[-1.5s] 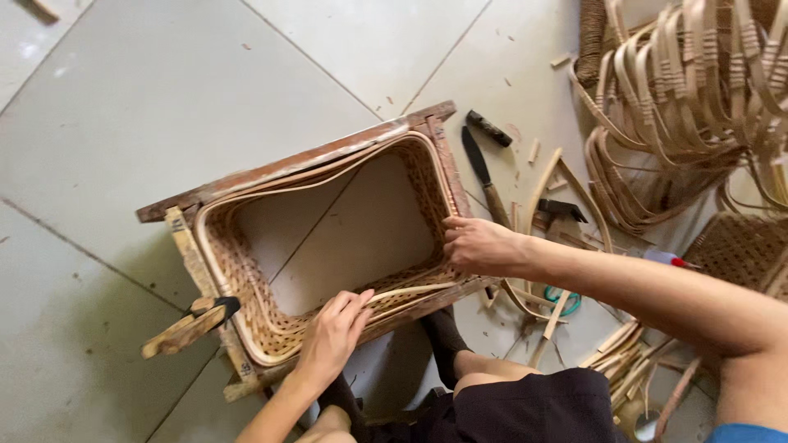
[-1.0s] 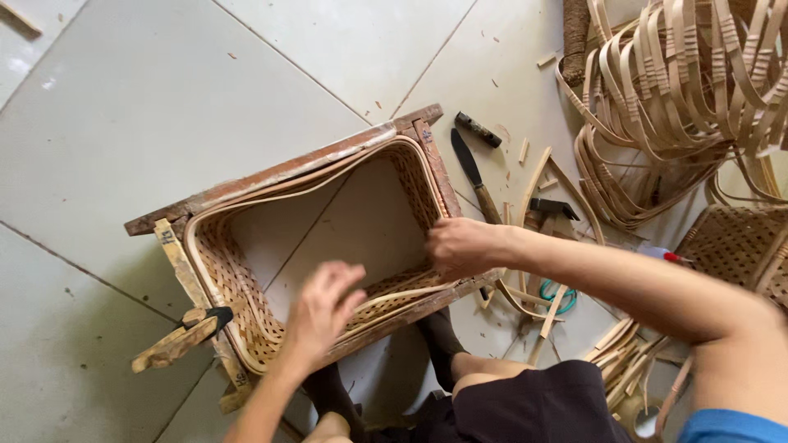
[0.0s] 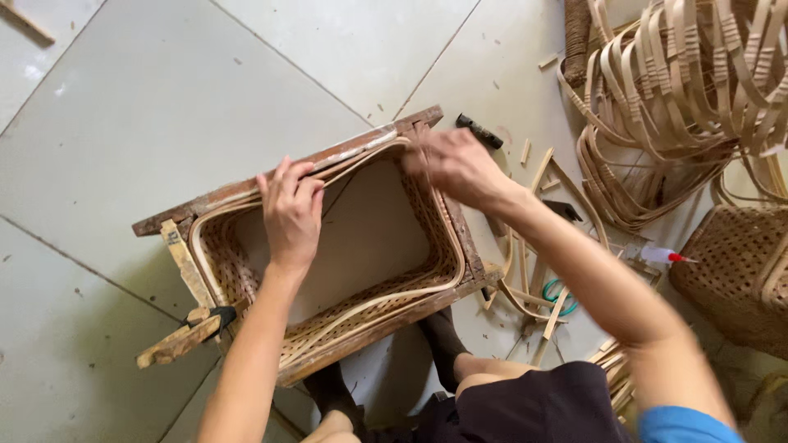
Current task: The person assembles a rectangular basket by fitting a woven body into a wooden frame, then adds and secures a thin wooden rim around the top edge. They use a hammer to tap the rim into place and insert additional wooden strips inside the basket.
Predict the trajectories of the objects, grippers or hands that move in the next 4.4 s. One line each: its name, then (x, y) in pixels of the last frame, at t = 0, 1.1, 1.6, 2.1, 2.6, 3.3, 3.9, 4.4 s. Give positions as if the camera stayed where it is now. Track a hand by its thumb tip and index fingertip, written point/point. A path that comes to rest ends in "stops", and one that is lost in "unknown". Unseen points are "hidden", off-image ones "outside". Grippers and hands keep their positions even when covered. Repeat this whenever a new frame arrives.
woven basket in rectangular wooden frame: (326, 250) (326, 250) (326, 250) (326, 250) (326, 250) (326, 250) (268, 193) (265, 192)
long pale bamboo strip: (537, 182) (537, 182) (537, 182) (537, 182) (537, 182) (537, 182) (537, 182) (545, 227)
left hand: (322, 187)/(321, 186) (385, 334)/(377, 295) (387, 334)/(375, 291) (384, 336)/(369, 300) (366, 318)/(373, 284) (374, 335)/(374, 295) (252, 299)/(277, 239) (394, 244)/(364, 222)
right hand: (421, 183)/(406, 165) (171, 321)/(140, 329) (291, 246)/(272, 247) (129, 322)/(164, 356) (301, 183)/(302, 203) (327, 172)/(325, 189) (523, 257)/(530, 255) (538, 275)/(539, 265)

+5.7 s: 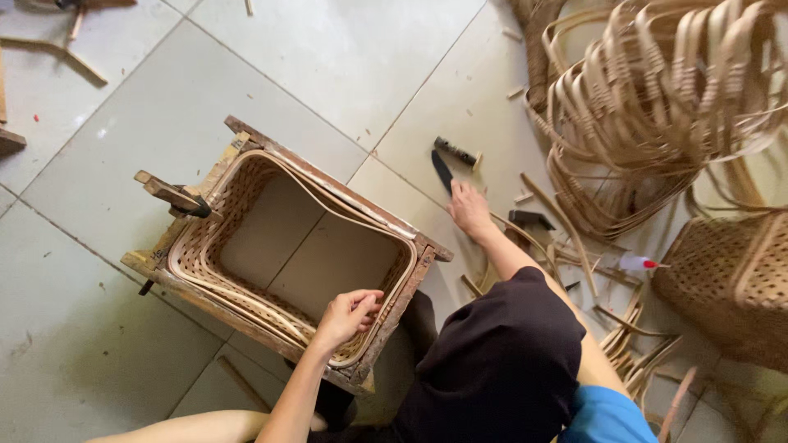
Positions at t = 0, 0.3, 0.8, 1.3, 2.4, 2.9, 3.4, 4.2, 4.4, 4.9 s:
woven basket in rectangular wooden frame: (291, 256) (291, 257) (283, 263) (271, 271) (278, 267) stops
black-bladed knife with wooden handle: (458, 194) (471, 192) (566, 382) (404, 401) (380, 401) (400, 400) outside outside outside hidden
left hand: (377, 296)/(384, 292) (386, 289)/(391, 286) (414, 280)/(397, 267) (404, 291)/(394, 277) (401, 293)/(392, 279) (400, 292)/(387, 278) (373, 334)/(392, 286) (375, 327)/(391, 283) (384, 332)/(386, 284) (369, 321)/(367, 287)
right hand: (450, 202)/(453, 172) (461, 182)/(461, 169) (544, 296)/(541, 290) (395, 341)/(402, 339) (378, 340)/(374, 338) (388, 339)/(377, 340) (361, 379)/(353, 381) (427, 390)/(417, 429) (710, 430)/(671, 377) (495, 290)/(496, 284)

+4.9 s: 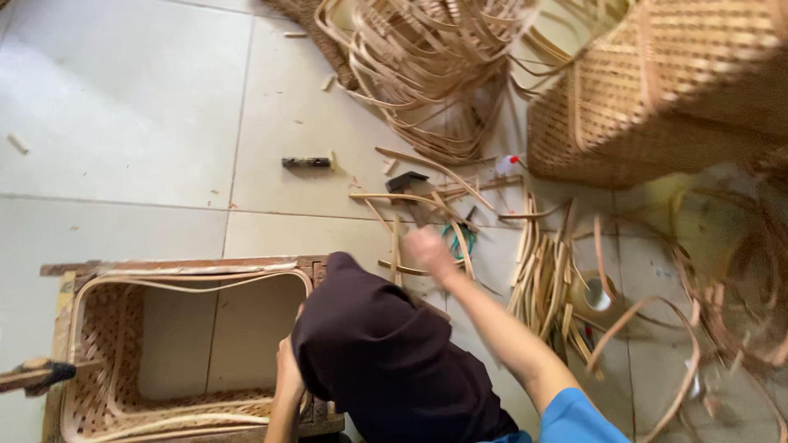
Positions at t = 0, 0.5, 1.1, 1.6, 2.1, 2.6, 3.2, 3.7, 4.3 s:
long pale bamboo strip: (412, 199) (416, 169) (161, 244) (163, 261) (180, 272) (185, 275) (181, 295) (169, 296) (169, 296)
left hand: (317, 337)/(299, 309) (337, 313)/(302, 283) (285, 276)/(264, 256) (275, 273)/(273, 264) (267, 267)/(268, 267) (267, 266)/(270, 272) (317, 332)/(309, 323) (306, 359)/(299, 350) (281, 320)/(248, 301)
right hand: (403, 241)/(402, 236) (453, 175)/(460, 171) (31, 257)/(52, 248) (49, 260)/(77, 253) (125, 274)/(121, 268) (144, 281)/(137, 275) (404, 142)/(403, 133) (481, 195)/(486, 194) (58, 325)/(29, 297)

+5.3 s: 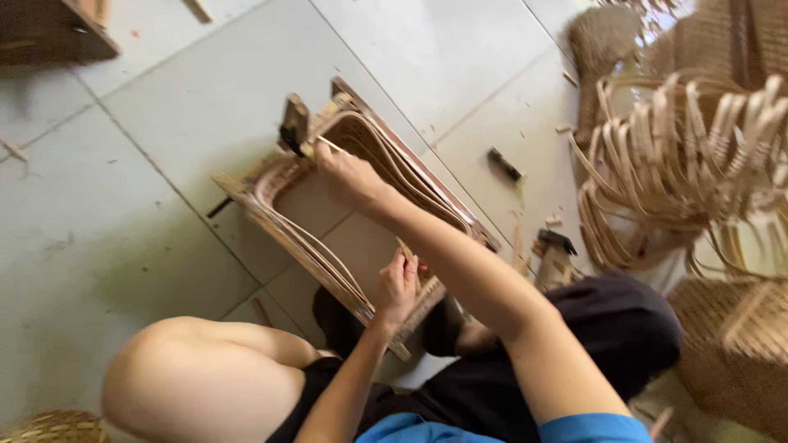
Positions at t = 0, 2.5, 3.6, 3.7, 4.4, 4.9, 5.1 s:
hammer with wooden handle: (550, 261) (550, 261) (550, 261) (550, 261) (569, 311) (525, 322) (536, 318)
long curved bamboo strip: (388, 203) (419, 170) stops
left hand: (414, 255)/(417, 254) (562, 385)/(586, 335) (368, 316)/(378, 274) (373, 317)/(384, 274) (400, 304)/(401, 268) (408, 302)/(408, 269) (409, 300)/(409, 267)
right hand: (324, 161)/(326, 156) (474, 194)/(467, 166) (489, 347)/(503, 342) (491, 346)/(504, 340) (541, 307)/(555, 299) (498, 329)/(504, 299) (503, 318)/(511, 300)

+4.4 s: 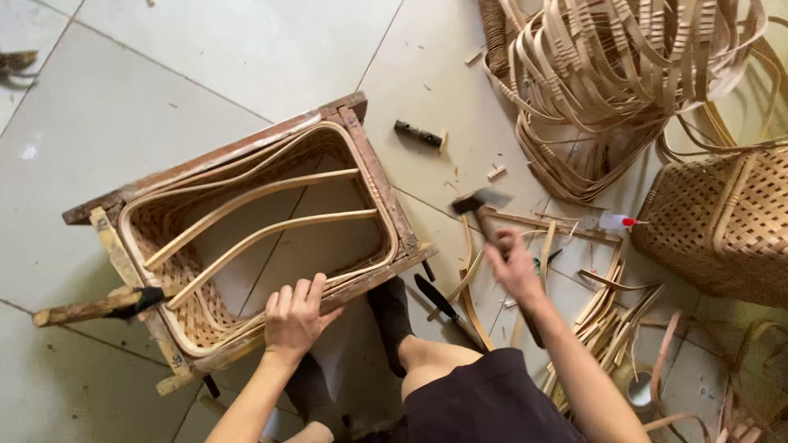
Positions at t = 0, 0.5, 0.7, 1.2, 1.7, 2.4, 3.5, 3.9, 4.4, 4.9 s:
hammer with wooden handle: (502, 252) (445, 300) (455, 291) (403, 164) (430, 205) (421, 203) stops
short bamboo strip: hidden hidden hidden hidden hidden (458, 219) (339, 190) (338, 192) (334, 198) (334, 198)
left hand: (336, 309)/(319, 276) (342, 305)/(324, 274) (343, 302)/(325, 271) (342, 304)/(323, 272) (340, 315)/(321, 282) (345, 301)/(328, 275) (282, 163)/(262, 139) (272, 150)/(266, 140) (262, 173)/(258, 152) (311, 329)/(286, 299)
right hand: (485, 249)/(497, 234) (437, 298)/(430, 268) (439, 285)/(439, 265) (395, 170)/(396, 137) (419, 203)/(428, 175) (465, 109)/(457, 112) (302, 133)/(310, 146) (307, 144)/(315, 148) (334, 168)/(334, 151) (476, 237)/(490, 240)

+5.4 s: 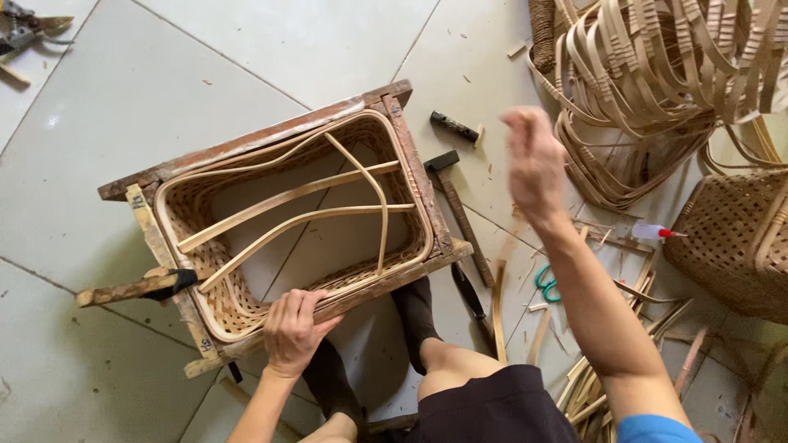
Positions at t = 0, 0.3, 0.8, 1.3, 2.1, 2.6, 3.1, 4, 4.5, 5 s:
short bamboo strip: (510, 240) (354, 214) (344, 214) (352, 211) (343, 204) (350, 211) stops
short flat bamboo strip: (573, 262) (573, 262) (573, 262) (573, 262) (573, 262) (573, 262) (573, 262) (590, 241) (357, 233) (332, 238)
left hand: (337, 316)/(322, 294) (339, 316)/(322, 295) (341, 317)/(324, 293) (287, 141)/(278, 122) (281, 132)/(277, 125) (263, 148)/(256, 138) (252, 146)/(249, 145) (345, 337)/(322, 308) (356, 320)/(330, 304) (359, 321)/(334, 303)
right hand: (517, 123)/(507, 124) (330, 122)/(322, 134) (314, 127)/(311, 141) (304, 137)/(315, 147) (300, 148)/(310, 134) (271, 145)/(250, 106) (266, 144)/(254, 115) (583, 209)/(591, 214) (330, 138)/(322, 138) (300, 157)/(303, 162)

